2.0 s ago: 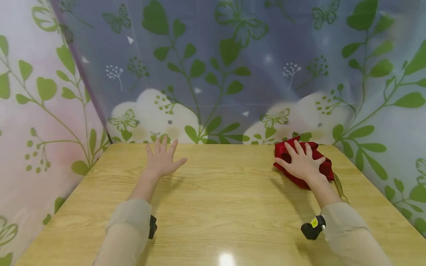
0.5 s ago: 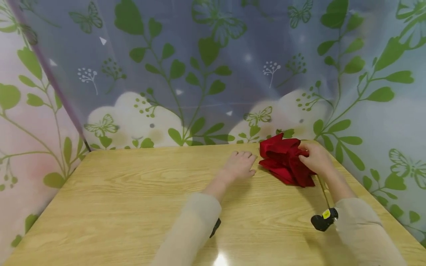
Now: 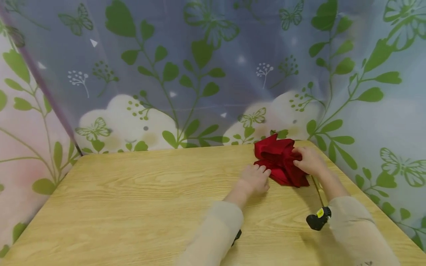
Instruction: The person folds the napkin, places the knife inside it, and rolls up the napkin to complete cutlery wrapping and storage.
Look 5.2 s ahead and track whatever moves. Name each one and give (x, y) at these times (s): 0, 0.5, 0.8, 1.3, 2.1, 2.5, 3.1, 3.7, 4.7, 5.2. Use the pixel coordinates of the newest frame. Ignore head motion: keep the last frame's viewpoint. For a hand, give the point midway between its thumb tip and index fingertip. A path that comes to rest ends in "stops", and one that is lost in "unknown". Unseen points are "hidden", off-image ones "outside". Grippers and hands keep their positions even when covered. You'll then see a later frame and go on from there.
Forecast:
red cloth napkin: (280, 161) (280, 160) (280, 160) (278, 163) (273, 164) (265, 163) (256, 159) (240, 159) (226, 170) (226, 171)
left hand: (267, 176) (277, 181) (278, 182) (273, 186) (249, 182) (229, 174) (210, 162) (194, 149) (188, 163) (181, 164)
right hand: (289, 156) (290, 159) (291, 163) (291, 161) (295, 146) (295, 145) (295, 145) (291, 142) (257, 158) (260, 154)

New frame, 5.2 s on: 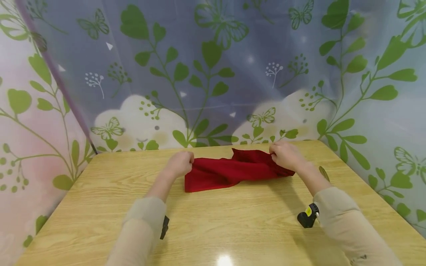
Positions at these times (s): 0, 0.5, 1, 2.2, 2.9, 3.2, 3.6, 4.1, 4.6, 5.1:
red cloth napkin: (235, 170) (235, 168) (228, 169) (226, 174) (225, 171) (221, 171) (213, 170) (214, 164) (218, 162) (218, 160)
left hand: (191, 162) (178, 158) (183, 160) (221, 155) (196, 154) (184, 155) (169, 156) (161, 156) (154, 158) (152, 145)
right hand: (269, 154) (279, 147) (254, 149) (240, 158) (257, 154) (263, 155) (267, 149) (271, 134) (276, 128) (282, 128)

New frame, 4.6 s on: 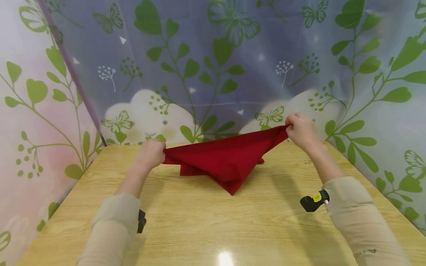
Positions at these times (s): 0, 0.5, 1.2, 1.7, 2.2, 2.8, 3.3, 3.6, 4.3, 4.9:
red cloth napkin: (226, 159) (226, 157) (229, 159) (224, 161) (225, 172) (222, 167) (223, 178) (223, 176) (219, 172) (220, 171)
left hand: (163, 152) (161, 139) (154, 123) (154, 133) (163, 150) (161, 137) (161, 154) (160, 152) (165, 150) (178, 176)
right hand: (285, 127) (291, 127) (300, 119) (299, 124) (296, 134) (288, 131) (283, 156) (283, 146) (267, 142) (272, 166)

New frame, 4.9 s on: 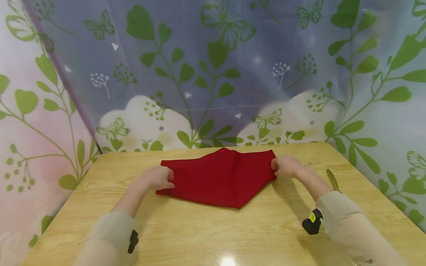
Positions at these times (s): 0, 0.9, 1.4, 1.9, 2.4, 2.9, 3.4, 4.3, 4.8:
red cloth napkin: (218, 177) (219, 172) (220, 167) (216, 164) (215, 165) (215, 163) (222, 168) (216, 168) (216, 168)
left hand: (175, 182) (188, 185) (186, 162) (217, 177) (232, 175) (228, 175) (223, 164) (205, 172) (196, 168)
right hand: (271, 170) (257, 177) (252, 157) (251, 163) (253, 166) (245, 163) (246, 184) (255, 165) (272, 161)

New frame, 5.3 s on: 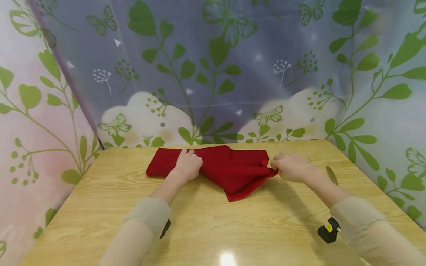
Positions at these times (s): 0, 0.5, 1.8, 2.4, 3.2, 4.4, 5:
left hand: (197, 167) (204, 167) (199, 167) (198, 161) (258, 169) (214, 180) (204, 179)
right hand: (276, 168) (239, 193) (270, 176) (296, 156) (272, 152) (279, 145) (282, 142)

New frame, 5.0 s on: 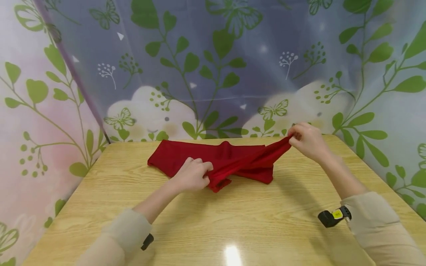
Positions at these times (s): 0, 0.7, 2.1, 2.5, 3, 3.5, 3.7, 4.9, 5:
red cloth napkin: (218, 162) (215, 165) (217, 181) (227, 171) (228, 172) (227, 172) (227, 172) (232, 163) (232, 163)
left hand: (207, 174) (189, 181) (178, 194) (195, 189) (201, 196) (204, 184) (207, 186) (174, 178) (170, 174)
right hand: (287, 137) (287, 146) (258, 196) (271, 184) (275, 181) (255, 190) (258, 191) (288, 149) (290, 149)

